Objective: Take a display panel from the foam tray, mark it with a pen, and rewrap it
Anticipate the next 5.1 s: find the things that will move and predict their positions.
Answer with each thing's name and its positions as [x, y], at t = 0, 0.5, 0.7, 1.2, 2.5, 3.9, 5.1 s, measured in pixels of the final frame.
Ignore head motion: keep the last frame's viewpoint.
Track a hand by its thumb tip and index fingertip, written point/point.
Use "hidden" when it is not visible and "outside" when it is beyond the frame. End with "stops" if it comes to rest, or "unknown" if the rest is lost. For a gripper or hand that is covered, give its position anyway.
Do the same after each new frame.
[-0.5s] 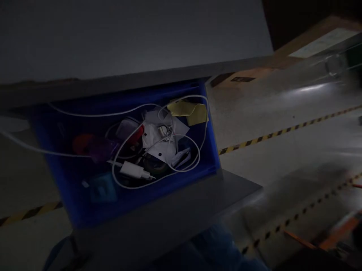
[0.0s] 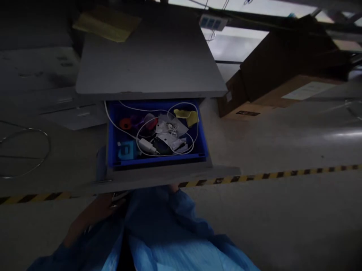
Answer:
small black display panel with flex cables: [119, 199] [123, 156] [122, 144] [120, 142] [120, 180] stops
gray drawer with cardboard and parts: hidden [155, 125] [155, 125] [155, 126] [160, 163] stops
white printed paper sheet: hidden hidden hidden hidden [170, 130] [180, 135] hidden
small brown cardboard box: hidden hidden hidden hidden [144, 134] [144, 131] [149, 128]
left hand: [123, 198]/[126, 189] [123, 159]/[123, 154] [123, 145]/[122, 141] [120, 142]/[119, 139] [122, 179]/[119, 166] [123, 181]/[125, 178] [123, 181]/[126, 177]

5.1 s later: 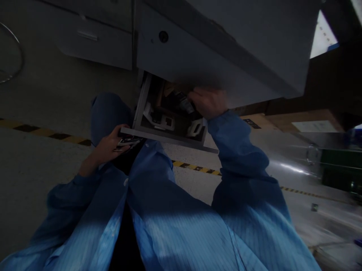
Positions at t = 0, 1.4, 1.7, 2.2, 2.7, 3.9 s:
small black display panel with flex cables: [127, 143] [130, 143] [133, 147] [134, 147] [133, 146] [122, 155]
white printed paper sheet: hidden hidden [196, 100] [191, 98] [236, 104] [188, 114]
small brown cardboard box: [174, 96] [172, 96] [174, 101] [174, 102] [171, 99] [160, 113]
left hand: [130, 145]/[130, 141] [132, 146]/[131, 142] [135, 149]/[133, 148] [134, 149]/[135, 146] [134, 148]/[134, 144] [125, 153]/[124, 147]
right hand: [191, 93]/[188, 99] [184, 97]/[182, 91] [199, 115]/[191, 106] [195, 115]/[188, 109] [191, 92]/[204, 88] [168, 146]/[163, 149]

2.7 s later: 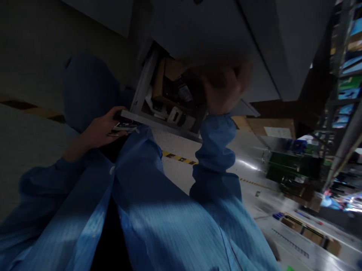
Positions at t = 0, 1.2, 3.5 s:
small black display panel with flex cables: [124, 128] [110, 137] [124, 98]
gray drawer with cardboard and parts: [164, 126] [168, 129] [177, 78]
white printed paper sheet: [238, 98] [187, 102] hidden
small brown cardboard box: [173, 81] [159, 96] hidden
left hand: [127, 130]/[125, 127] [115, 135]/[113, 128] [127, 98]/[122, 96]
right hand: [200, 76]/[213, 73] [162, 133]/[155, 136] [186, 120]/[192, 117]

